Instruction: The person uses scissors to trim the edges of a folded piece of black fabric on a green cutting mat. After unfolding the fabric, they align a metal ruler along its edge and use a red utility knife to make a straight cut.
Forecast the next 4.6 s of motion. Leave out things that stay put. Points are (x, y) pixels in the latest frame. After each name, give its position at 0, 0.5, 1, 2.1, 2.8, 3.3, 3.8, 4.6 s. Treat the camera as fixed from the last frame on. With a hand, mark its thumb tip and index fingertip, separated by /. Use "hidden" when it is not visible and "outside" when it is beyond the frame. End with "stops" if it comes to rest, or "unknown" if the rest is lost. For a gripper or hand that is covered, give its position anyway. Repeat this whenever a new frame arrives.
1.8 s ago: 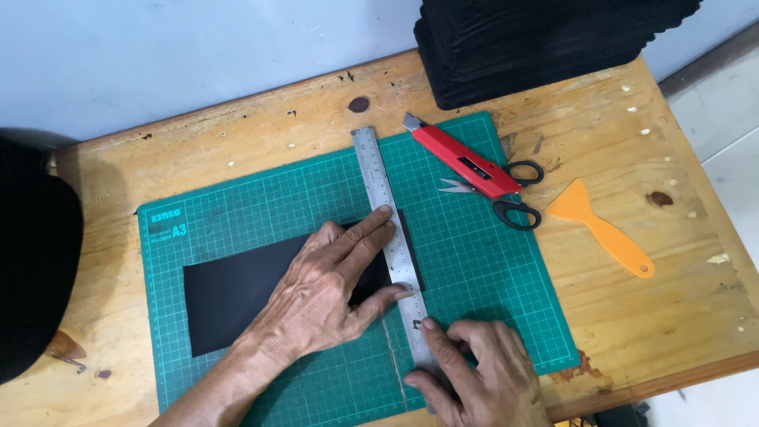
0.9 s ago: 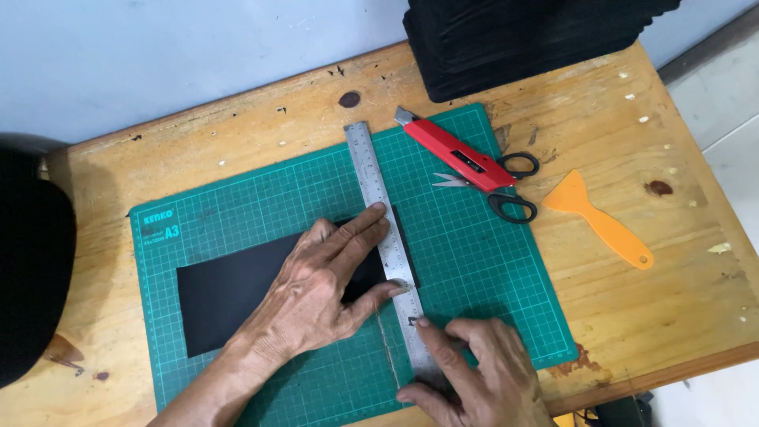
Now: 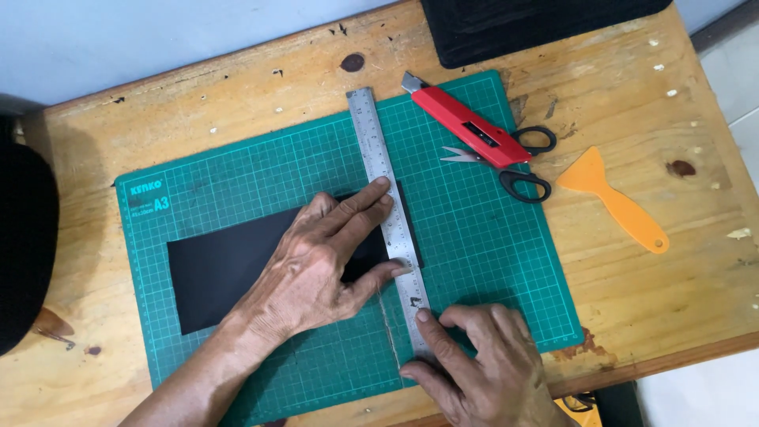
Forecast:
right hand: (399, 368)/(418, 317) (397, 366)/(419, 316) (398, 355)/(418, 313) (394, 355)/(418, 314) (402, 348)/(421, 314) (402, 346)/(420, 313) (400, 340)/(421, 313) (401, 339)/(422, 312)

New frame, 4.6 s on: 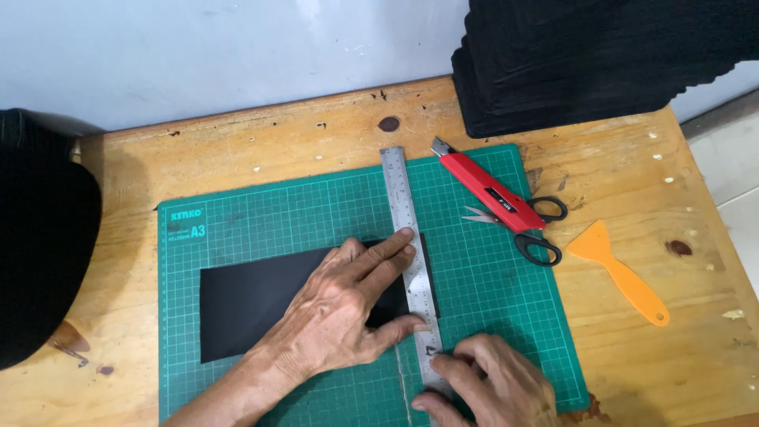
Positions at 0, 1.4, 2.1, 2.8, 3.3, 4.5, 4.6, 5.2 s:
right hand: (410, 388)/(433, 363) (409, 391)/(430, 364) (417, 415)/(432, 356) outside/(448, 402) outside/(449, 415) outside/(452, 410) outside/(453, 412) outside/(453, 412)

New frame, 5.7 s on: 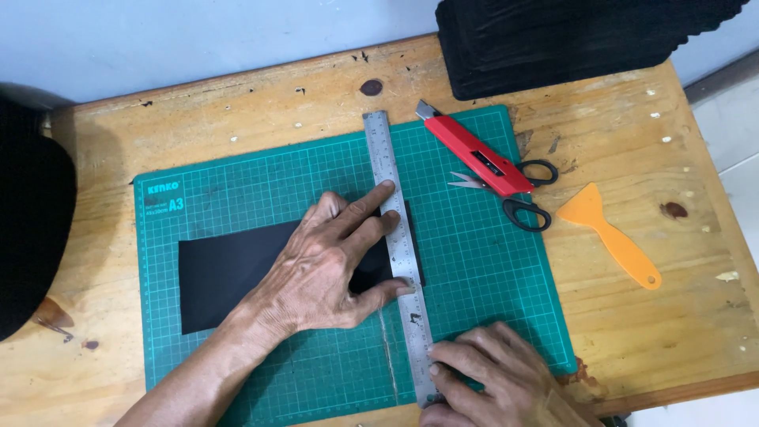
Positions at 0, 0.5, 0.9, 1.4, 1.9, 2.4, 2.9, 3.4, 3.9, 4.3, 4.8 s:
left hand: (407, 291)/(397, 222) (406, 292)/(396, 223) (406, 291)/(396, 222) (406, 292)/(396, 224) (407, 291)/(397, 222) (409, 291)/(397, 224) (410, 290)/(398, 223) (411, 292)/(397, 223) (411, 292)/(397, 223) (412, 308)/(398, 224) (411, 309)/(401, 221)

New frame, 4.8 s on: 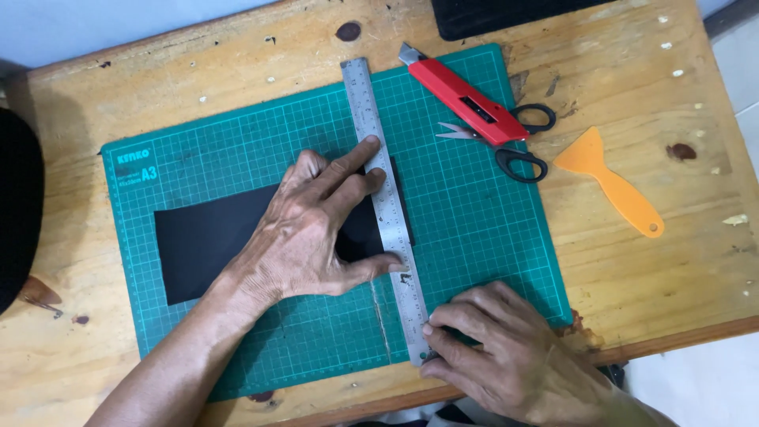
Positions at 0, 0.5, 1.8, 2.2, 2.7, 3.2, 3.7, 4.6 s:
red utility knife: (464, 98) (464, 98) (460, 94) (455, 90) (432, 125) (590, 138) (479, 182) (435, 224)
right hand: (414, 366)/(429, 334) (414, 368)/(429, 338) (487, 122)/(469, 110) (473, 87)/(429, 99) (448, 103)/(440, 107) (506, 107)/(509, 107) (417, 171)/(415, 145) (385, 202)/(379, 171)

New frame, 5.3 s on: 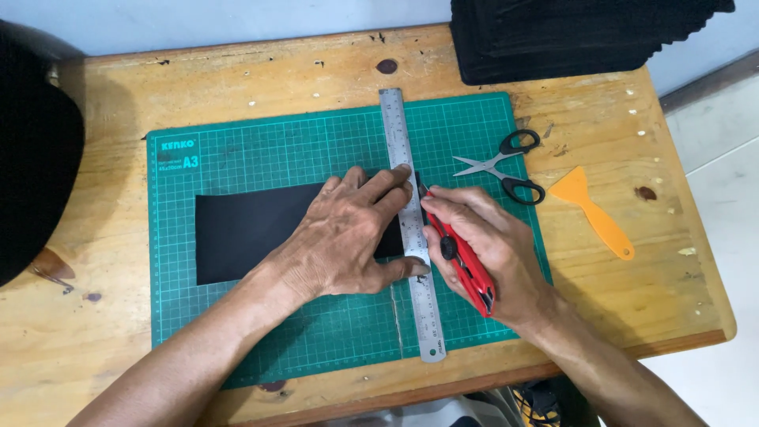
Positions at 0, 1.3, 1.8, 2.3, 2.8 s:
red utility knife: (459, 254) (486, 333) (473, 218) (456, 228) (456, 275)
right hand: (423, 230)/(422, 200) (443, 290)/(438, 267) (431, 199)/(433, 170) (417, 203)/(418, 173) (420, 244)/(416, 219)

